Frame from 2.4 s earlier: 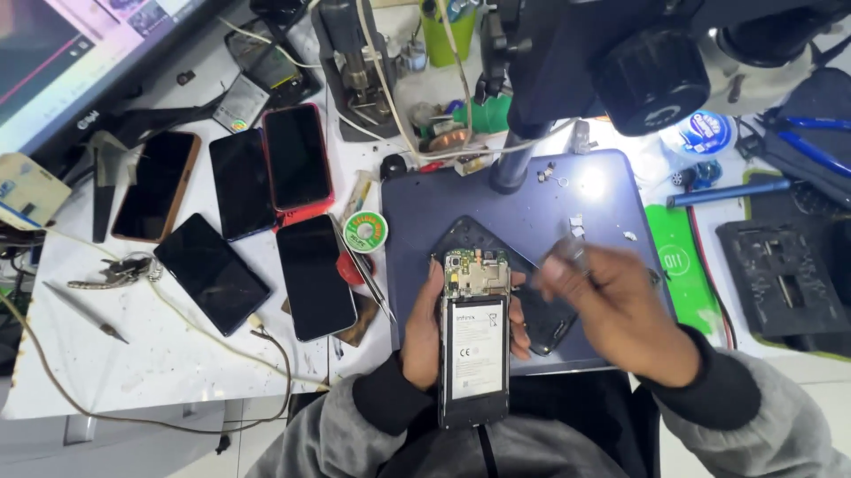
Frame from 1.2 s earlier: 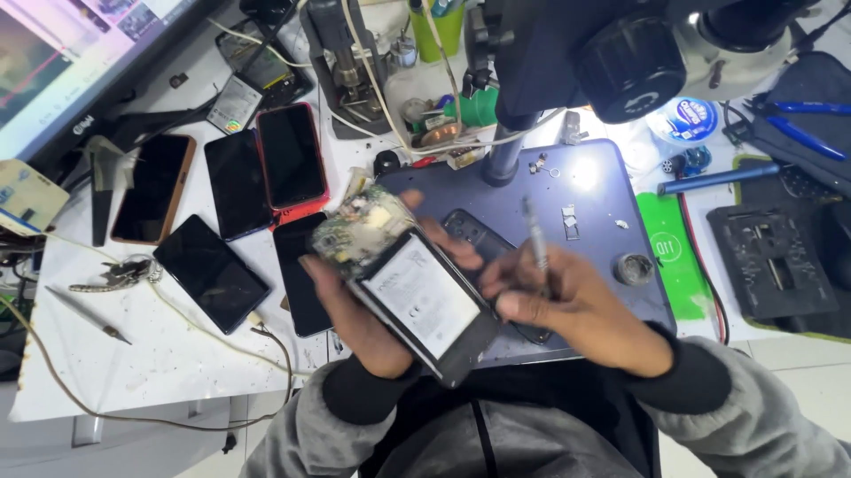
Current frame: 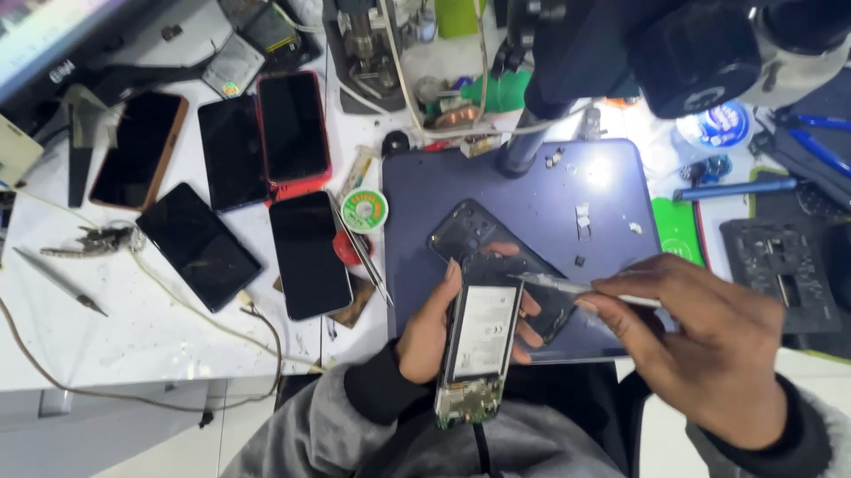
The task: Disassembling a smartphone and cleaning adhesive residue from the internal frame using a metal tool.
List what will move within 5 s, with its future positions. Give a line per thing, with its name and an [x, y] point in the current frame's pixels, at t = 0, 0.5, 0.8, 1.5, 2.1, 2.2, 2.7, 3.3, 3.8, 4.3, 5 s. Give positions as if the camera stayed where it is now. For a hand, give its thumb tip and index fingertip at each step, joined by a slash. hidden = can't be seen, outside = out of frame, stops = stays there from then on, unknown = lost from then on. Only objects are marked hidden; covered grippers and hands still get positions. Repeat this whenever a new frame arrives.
opened smartphone with exposed white battery and circuit board: [480, 340] [482, 339] [487, 336] [487, 338] [483, 337] [480, 337] [481, 340] [484, 341] [498, 330] [499, 327] [497, 336]
slim silver precision screwdriver: [589, 291] [567, 290] [578, 293] [570, 286] [589, 278] [605, 272] [593, 287] [577, 291] [588, 272] [603, 264] [602, 266]
left hand: [454, 264]/[520, 255] [455, 270]/[513, 257] [464, 273]/[513, 254] [463, 265]/[514, 251] [451, 263]/[508, 245] [443, 258]/[513, 254] [458, 263]/[544, 291] [460, 264]/[529, 273] [470, 245]/[538, 303] [479, 246]/[533, 309] [475, 248]/[532, 312]
right hand: [583, 305]/[600, 292] [560, 304]/[584, 293] [560, 313]/[591, 303] [575, 306]/[577, 271] [603, 300]/[595, 270] [618, 295]/[609, 272] [596, 305]/[594, 287] [567, 306]/[603, 308] [578, 290]/[589, 259] [602, 270]/[594, 254] [585, 281]/[593, 244]

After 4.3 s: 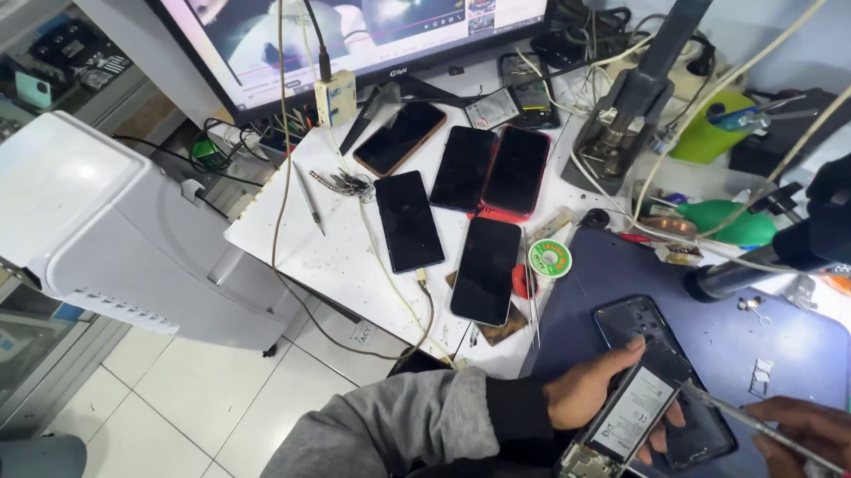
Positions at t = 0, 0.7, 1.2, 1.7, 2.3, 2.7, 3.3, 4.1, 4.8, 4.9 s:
opened smartphone with exposed white battery and circuit board: [628, 420] [625, 427] [601, 425] [623, 422] [621, 422] [622, 423] [629, 425] [622, 420] [628, 425] [629, 425]
slim silver precision screwdriver: [755, 425] [745, 428] [762, 433] [781, 432] [777, 429] [765, 430] [781, 431] [792, 437] [781, 415] [781, 416]
left hand: [638, 338]/[676, 423] [634, 338]/[676, 424] [601, 337]/[670, 401] [623, 337]/[694, 386] [620, 337]/[691, 389] [623, 341]/[691, 389] [629, 341]/[696, 390] [620, 332]/[692, 383] [623, 338]/[697, 398] [629, 342]/[699, 399]
right hand: [751, 430]/[749, 409] [718, 432]/[742, 401] [767, 460]/[767, 428] [778, 452]/[786, 436] [775, 447]/[783, 433] [769, 445]/[769, 433] [756, 451]/[778, 412] [795, 461]/[786, 430] [787, 435]/[792, 422] [788, 436]/[790, 423]

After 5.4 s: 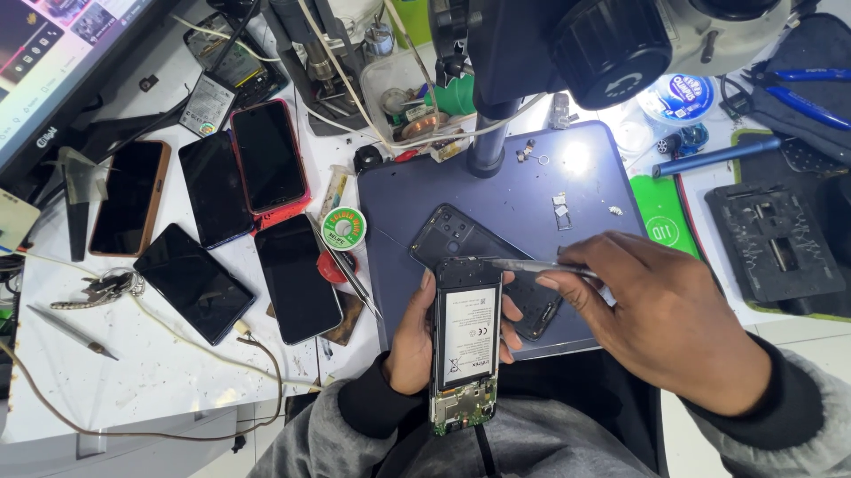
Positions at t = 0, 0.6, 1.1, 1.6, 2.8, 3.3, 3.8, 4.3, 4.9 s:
slim silver precision screwdriver: [548, 268] [547, 272] [545, 273] [545, 275] [572, 264] [569, 259] [534, 271] stops
left hand: [428, 271]/[514, 276] [428, 271]/[513, 274] [427, 271]/[513, 276] [433, 277]/[513, 275] [444, 263]/[514, 273] [423, 271]/[502, 267] [431, 273]/[510, 281] [434, 278]/[513, 315] [437, 277]/[511, 307]
right hand: [551, 287]/[570, 262] [550, 286]/[577, 283] [548, 286]/[565, 275] [556, 276]/[596, 291] [572, 271]/[565, 249] [579, 279]/[577, 259] [547, 287]/[544, 274] [540, 294]/[565, 278] [536, 316]/[533, 268]

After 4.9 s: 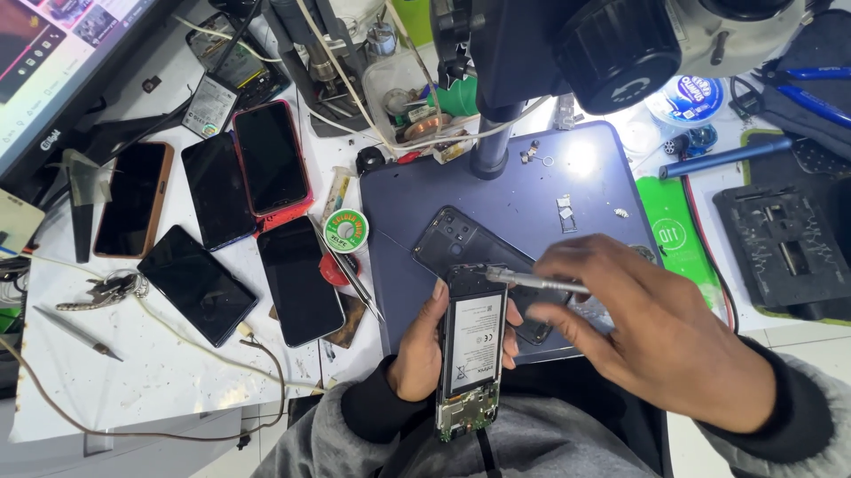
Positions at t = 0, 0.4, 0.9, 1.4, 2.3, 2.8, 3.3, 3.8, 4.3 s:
slim silver precision screwdriver: [537, 281] [540, 287] [536, 282] [535, 283] [565, 268] [557, 268] stops
left hand: [440, 280]/[515, 311] [442, 283]/[517, 321] [438, 278]/[513, 300] [439, 280]/[514, 314] [427, 272]/[511, 271] stops
right hand: [540, 322]/[538, 273] [544, 310]/[542, 287] [549, 300]/[537, 271] [542, 309]/[535, 273] [580, 288]/[573, 265] [575, 274]/[623, 288] [557, 301]/[566, 242] [567, 290]/[559, 257] [568, 290]/[562, 261]

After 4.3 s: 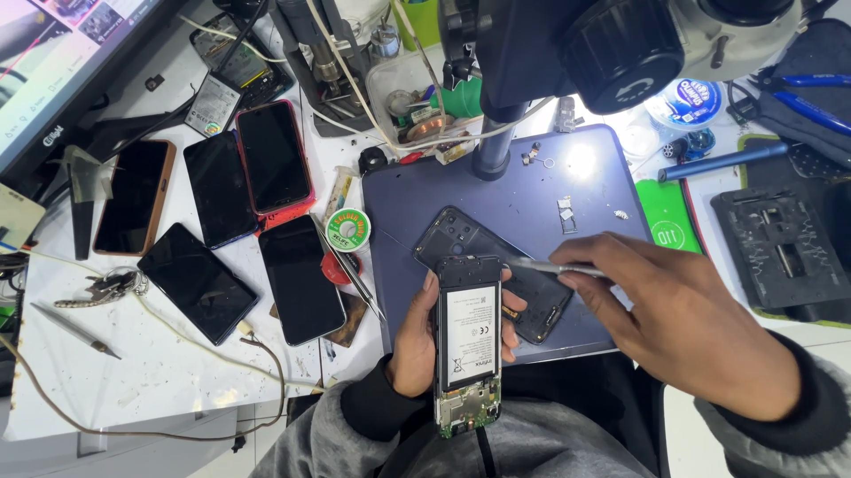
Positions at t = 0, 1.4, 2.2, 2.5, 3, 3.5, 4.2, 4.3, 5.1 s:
slim silver precision screwdriver: [558, 267] [529, 295] [532, 299] [532, 300] [534, 294] [560, 287] [523, 301] [522, 302] [520, 312]
left hand: [431, 272]/[511, 272] [450, 286]/[515, 313] [450, 283]/[520, 295] [453, 286]/[520, 328] [454, 285]/[519, 317] [439, 273]/[517, 275] [444, 278]/[523, 301] [445, 278]/[523, 286] [448, 279]/[518, 327]
right hand: [570, 288]/[565, 259] [544, 308]/[589, 316] [539, 341]/[553, 291] [553, 323]/[542, 299] [557, 317]/[540, 293] [573, 302]/[552, 296] [532, 326]/[531, 297] [522, 328]/[546, 302] [540, 326]/[514, 289]

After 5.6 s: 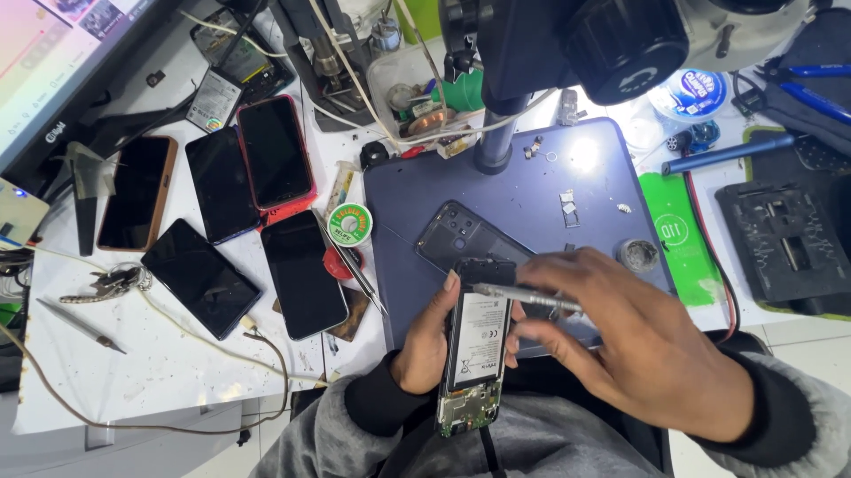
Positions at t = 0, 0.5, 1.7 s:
slim silver precision screwdriver: [527, 296] [579, 270] [677, 238]
left hand: [451, 275]/[522, 314] [441, 268]/[512, 272] [441, 268]/[521, 277]
right hand: [526, 336]/[527, 271] [584, 294]/[577, 256] outside

